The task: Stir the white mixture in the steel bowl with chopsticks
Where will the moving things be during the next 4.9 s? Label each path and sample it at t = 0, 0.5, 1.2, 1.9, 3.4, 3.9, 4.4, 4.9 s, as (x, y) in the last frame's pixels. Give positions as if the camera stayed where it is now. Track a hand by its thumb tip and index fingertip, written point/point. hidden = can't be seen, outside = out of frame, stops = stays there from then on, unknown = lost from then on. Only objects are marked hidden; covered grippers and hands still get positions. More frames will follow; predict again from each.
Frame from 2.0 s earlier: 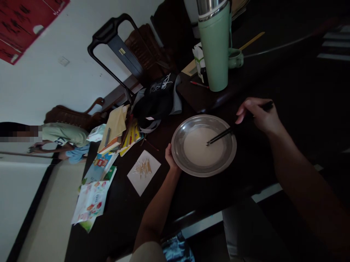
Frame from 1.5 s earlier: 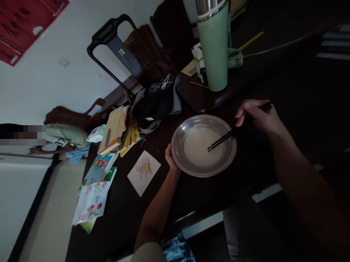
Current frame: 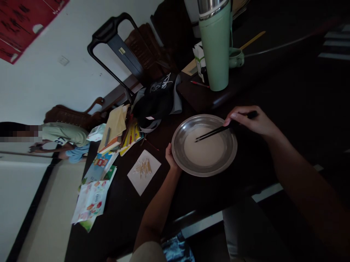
pair of black chopsticks: (226, 127) (236, 123) (225, 131) (241, 126) (226, 133) (225, 129) (229, 125) (234, 124)
right hand: (230, 114)/(228, 123) (237, 105)/(233, 117) (229, 116)/(227, 126) (241, 102)/(235, 117) (227, 118)/(227, 127) (228, 116)/(227, 126) (232, 111)/(230, 121) (234, 107)/(232, 120)

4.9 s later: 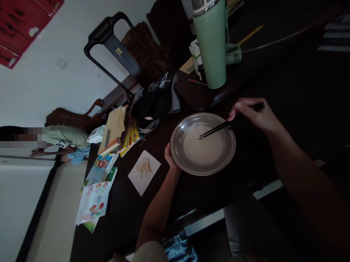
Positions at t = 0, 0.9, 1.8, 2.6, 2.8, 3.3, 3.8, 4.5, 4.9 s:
pair of black chopsticks: (231, 122) (231, 121) (229, 122) (222, 132) (236, 120) (237, 123) (237, 125) (224, 126) (222, 127)
right hand: (231, 105)/(229, 118) (232, 105)/(229, 117) (230, 106)/(227, 118) (223, 119)/(222, 127) (234, 101)/(231, 115) (234, 102)/(230, 115) (235, 103)/(231, 117) (225, 112)/(224, 122) (224, 114)/(223, 124)

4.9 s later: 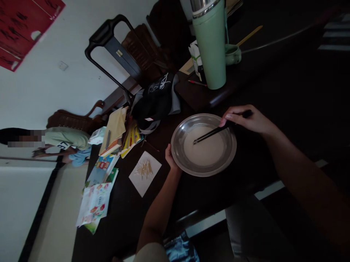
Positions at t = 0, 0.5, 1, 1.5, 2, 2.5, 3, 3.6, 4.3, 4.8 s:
pair of black chopsticks: (223, 127) (226, 124) (232, 121) (239, 122) (236, 130) (228, 133) (225, 133) (230, 124) (227, 134) (224, 132)
right hand: (225, 115)/(224, 124) (228, 109)/(226, 121) (231, 105)/(228, 117) (236, 100)/(233, 115) (234, 108)/(230, 121) (229, 114)/(226, 126) (226, 117)/(224, 127) (230, 108)/(228, 120) (226, 117)/(226, 128) (225, 117)/(224, 126)

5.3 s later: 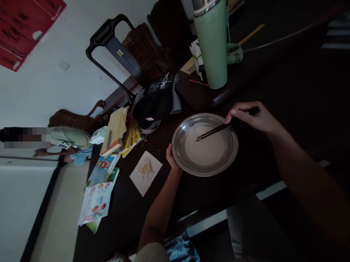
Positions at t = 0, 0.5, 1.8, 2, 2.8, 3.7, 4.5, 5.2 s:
pair of black chopsticks: (228, 124) (234, 122) (224, 128) (242, 128) (225, 130) (218, 131) (218, 133) (239, 119)
right hand: (230, 110)/(229, 121) (234, 104)/(232, 117) (227, 114)/(225, 124) (245, 104)/(237, 117) (230, 115)/(227, 125) (225, 119)/(224, 128) (224, 118)/(224, 129) (238, 99)/(237, 117)

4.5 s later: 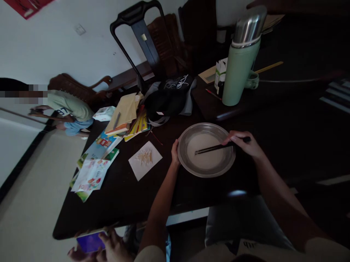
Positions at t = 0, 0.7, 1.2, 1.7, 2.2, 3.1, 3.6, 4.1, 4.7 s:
pair of black chopsticks: (223, 146) (242, 139) (237, 133) (243, 137) (247, 136) (239, 136) (240, 135) (231, 123) (238, 129)
left hand: (178, 137)/(183, 138) (179, 140)/(185, 141) (177, 141)/(187, 144) (176, 138)/(186, 145) (176, 138)/(188, 143) (184, 154)/(194, 154) (191, 178)/(196, 170) (197, 177)/(197, 170) (198, 179)/(195, 170)
right hand: (232, 136)/(228, 143) (246, 125)/(241, 137) (238, 116)/(235, 129) (241, 117)/(239, 129) (247, 118)/(242, 130) (243, 120)/(239, 130) (242, 122)/(237, 130) (224, 114)/(224, 122) (225, 121)/(230, 128)

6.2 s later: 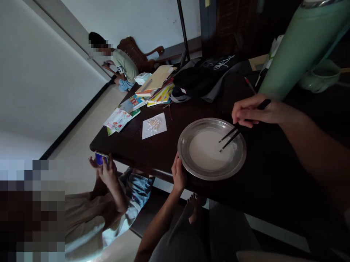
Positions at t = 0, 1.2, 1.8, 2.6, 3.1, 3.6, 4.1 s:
pair of black chopsticks: (244, 124) (223, 127) (238, 124) (243, 144) (261, 146) (262, 150) (251, 156)
right hand: (235, 116)/(235, 123) (220, 117)/(223, 129) (240, 107)/(241, 119) (252, 141)/(247, 148) (266, 136)/(256, 148) (266, 137)/(259, 151) (258, 144)/(253, 156)

